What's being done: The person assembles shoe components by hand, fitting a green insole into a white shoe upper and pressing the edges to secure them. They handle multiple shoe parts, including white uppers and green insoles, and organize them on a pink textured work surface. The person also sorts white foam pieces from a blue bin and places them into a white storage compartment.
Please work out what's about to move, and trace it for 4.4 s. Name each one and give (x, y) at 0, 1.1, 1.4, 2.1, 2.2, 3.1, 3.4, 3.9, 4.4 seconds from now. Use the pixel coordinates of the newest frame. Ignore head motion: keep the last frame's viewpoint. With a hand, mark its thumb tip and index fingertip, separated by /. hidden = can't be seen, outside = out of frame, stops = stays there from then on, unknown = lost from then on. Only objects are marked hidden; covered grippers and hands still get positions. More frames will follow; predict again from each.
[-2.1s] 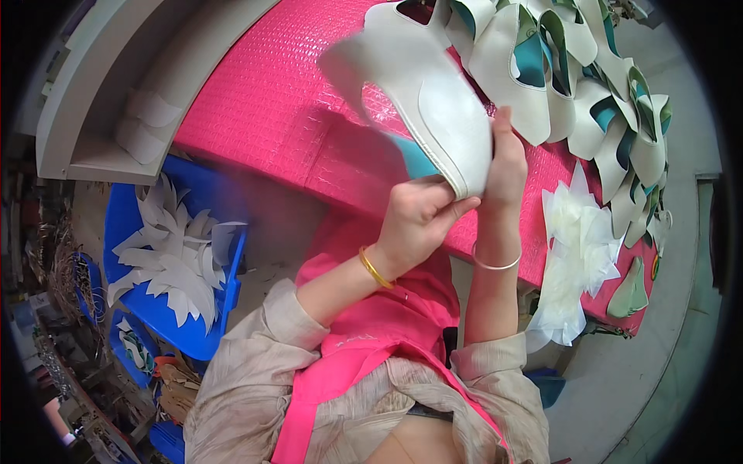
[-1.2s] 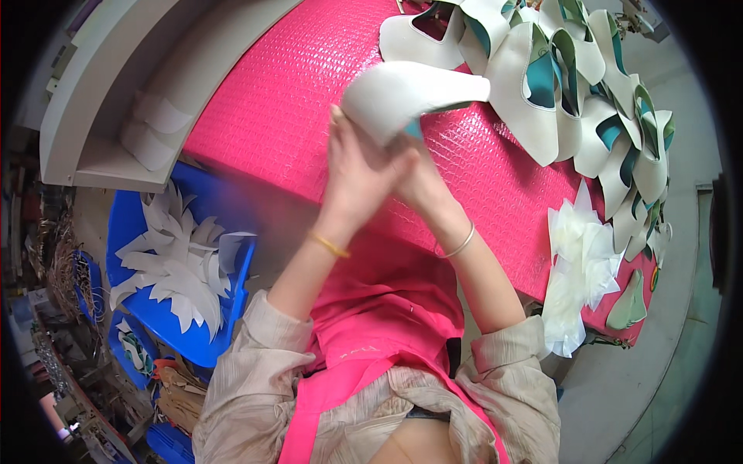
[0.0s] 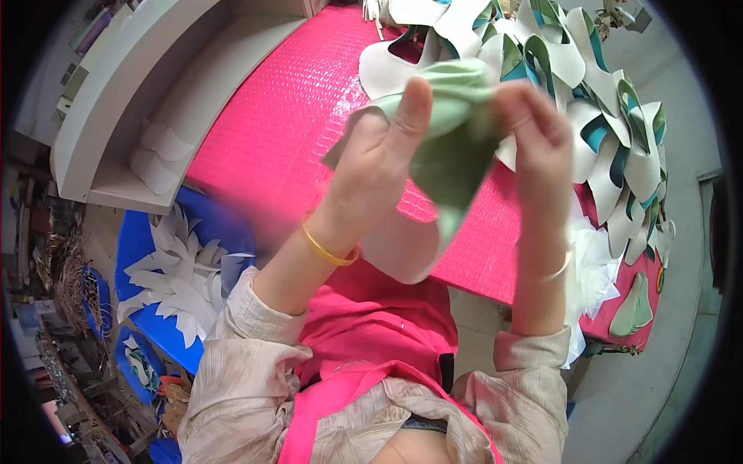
white shoe upper with green and teal lining: (441, 157) (428, 173) (415, 179) (399, 177) (411, 170) (401, 166) (400, 173) (395, 169) (402, 167)
left hand: (387, 76)/(452, 98) (395, 225)/(427, 206) (376, 224)/(414, 210) (424, 225)/(430, 190) (416, 224)/(420, 206) (394, 215)/(402, 205) (398, 220)/(394, 212) (406, 201)/(393, 195) (396, 195)/(393, 182)
right hand: (499, 99)/(492, 96) (474, 101)/(480, 67) (439, 89)/(432, 47) (410, 189)/(397, 148) (453, 230)/(439, 192) (445, 207)/(438, 194) (441, 196)/(434, 195) (427, 198)/(435, 183) (427, 193)/(433, 180)

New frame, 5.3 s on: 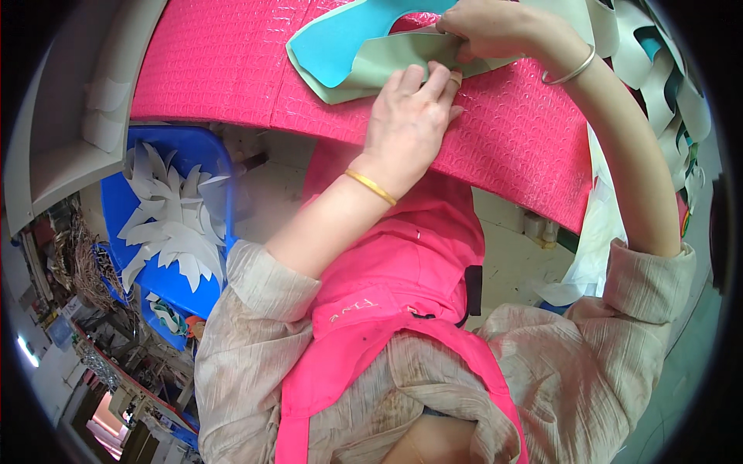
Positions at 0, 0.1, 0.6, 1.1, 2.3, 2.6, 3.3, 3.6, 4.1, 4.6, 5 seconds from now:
white shoe upper with green and teal lining: (389, 46) (389, 45) (394, 43) (396, 31) (523, 8) (522, 14) (466, 33) (458, 46) (458, 31) (534, 33) (495, 34)
left hand: (450, 110)/(452, 76) (453, 108)/(456, 74) (475, 105)/(477, 71) (502, 95)/(500, 66) (442, 81)/(436, 79) (440, 80)/(436, 77) (431, 135)/(436, 116) (438, 138)/(448, 102) (458, 127)/(467, 105) (466, 125)/(462, 118) (423, 121)/(416, 117)
right hand: (468, 55)/(470, 48) (469, 57)/(470, 48) (481, 63)/(481, 45) (483, 44)/(488, 36) (540, 64)/(527, 29) (530, 96)/(523, 85) (461, 90)/(462, 74) (468, 74)/(465, 65) (485, 89)/(473, 63) (541, 102)/(537, 81) (527, 112)/(504, 82)

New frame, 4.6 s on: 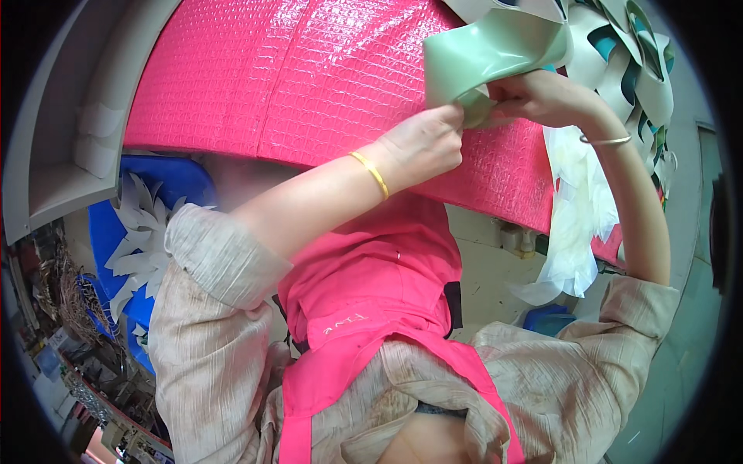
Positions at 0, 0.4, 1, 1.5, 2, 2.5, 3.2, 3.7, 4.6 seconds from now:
white shoe upper with green and teal lining: (488, 56) (452, 62) (396, 60) (391, 66) (411, 61) (405, 73) (420, 74) stops
left hand: (432, 147)/(428, 141) (392, 146)/(386, 143) (357, 145)/(355, 142) (356, 152)/(375, 130) (377, 151)/(394, 123) (386, 165)/(392, 133) (410, 162)/(414, 128) (429, 152)/(427, 120) (459, 137)/(452, 104)
right hand: (497, 118)/(493, 99) (485, 129)/(463, 104) (389, 109)/(385, 84) (401, 104)/(401, 87) (425, 113)/(410, 82) (407, 115)/(404, 98) (429, 96)/(413, 81) (429, 78)/(410, 58) (440, 66)/(428, 52)

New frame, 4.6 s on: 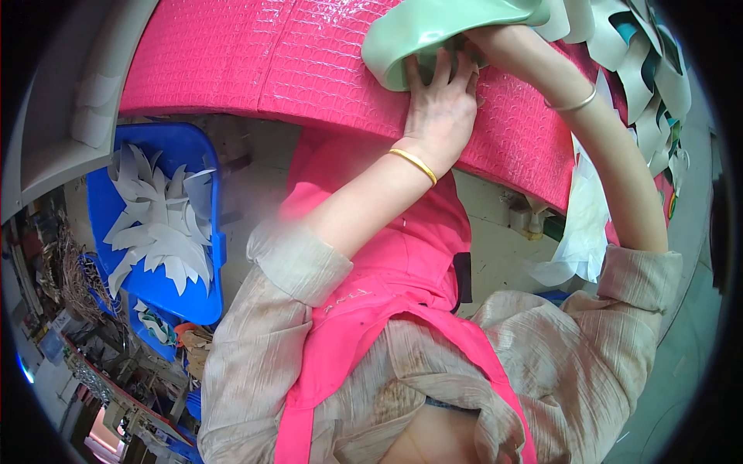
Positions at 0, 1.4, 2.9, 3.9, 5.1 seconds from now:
white shoe upper with green and teal lining: (439, 28) (445, 55) (504, 89) (375, 52) (439, 132)
left hand: (478, 100)/(471, 66) (420, 133)/(438, 110) (446, 145)/(445, 124) outside (385, 125)/(400, 103)
right hand: (460, 25)/(448, 12) (521, 148)/(515, 122) (487, 148)/(472, 112) (441, 89)/(437, 67) (496, 127)/(475, 92)

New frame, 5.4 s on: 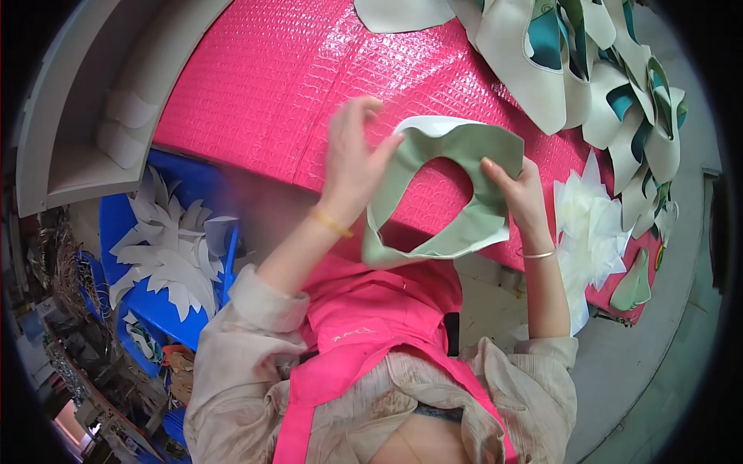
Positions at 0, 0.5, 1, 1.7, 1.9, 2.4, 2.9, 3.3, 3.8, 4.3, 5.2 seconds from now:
white shoe upper with green and teal lining: (447, 174) (453, 183) (461, 198) (465, 198) (465, 197) (469, 197) (476, 191) (483, 203) (483, 202) (490, 200) (500, 190)
left hand: (392, 134)/(386, 124) (412, 245)/(409, 248) (419, 237)/(427, 201) (431, 208)/(438, 179) (430, 199)/(440, 169) (444, 190)/(455, 163) (443, 322)/(449, 294) (448, 221)/(460, 191) (463, 209)/(474, 181) (475, 199)/(483, 176) (487, 186)/(492, 173)
right hand: (482, 166)/(481, 151) (484, 131)/(482, 113) (445, 178)/(440, 157) (445, 160)/(444, 142) (447, 155)/(446, 136) (470, 154)/(475, 142) (477, 169)/(478, 157) (473, 166)/(467, 146) (480, 161)/(480, 144) (490, 159)/(492, 138) (526, 193)/(525, 183)

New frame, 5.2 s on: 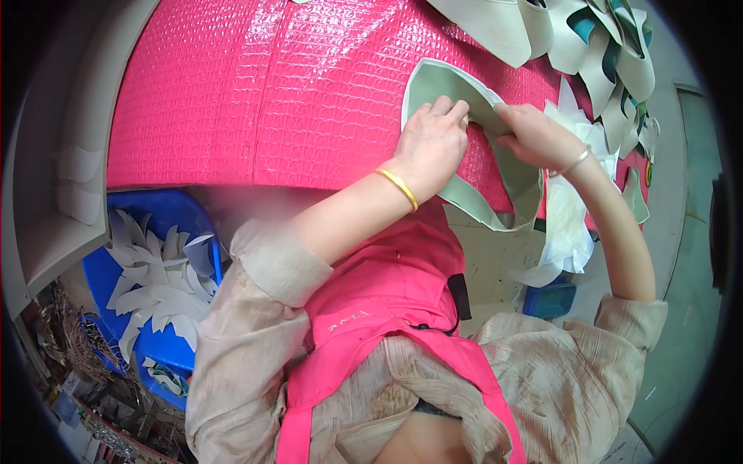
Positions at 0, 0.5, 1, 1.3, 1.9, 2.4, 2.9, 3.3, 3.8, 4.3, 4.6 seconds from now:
white shoe upper with green and teal lining: (476, 137) (463, 157) (452, 165) (448, 140) (455, 143) (456, 139) (458, 136) (461, 134) (458, 146) stops
left hand: (462, 136)/(464, 121) (504, 120)/(502, 113) (484, 95)/(471, 82) (434, 165)/(431, 131) (438, 150)/(439, 124) (439, 146)/(442, 120) (445, 145)/(450, 120) (457, 145)/(462, 119) (450, 146)/(460, 131) (445, 150)/(463, 129) (445, 152)/(467, 129)
right hand: (505, 136)/(502, 125) (502, 169)/(505, 163) (475, 123)/(473, 110) (457, 119)/(463, 97) (444, 102)/(458, 84) (465, 110)/(472, 89) (469, 114)/(467, 82) (502, 123)/(496, 82) (500, 186)/(490, 144) (498, 188)/(466, 151) (501, 208)/(475, 174)

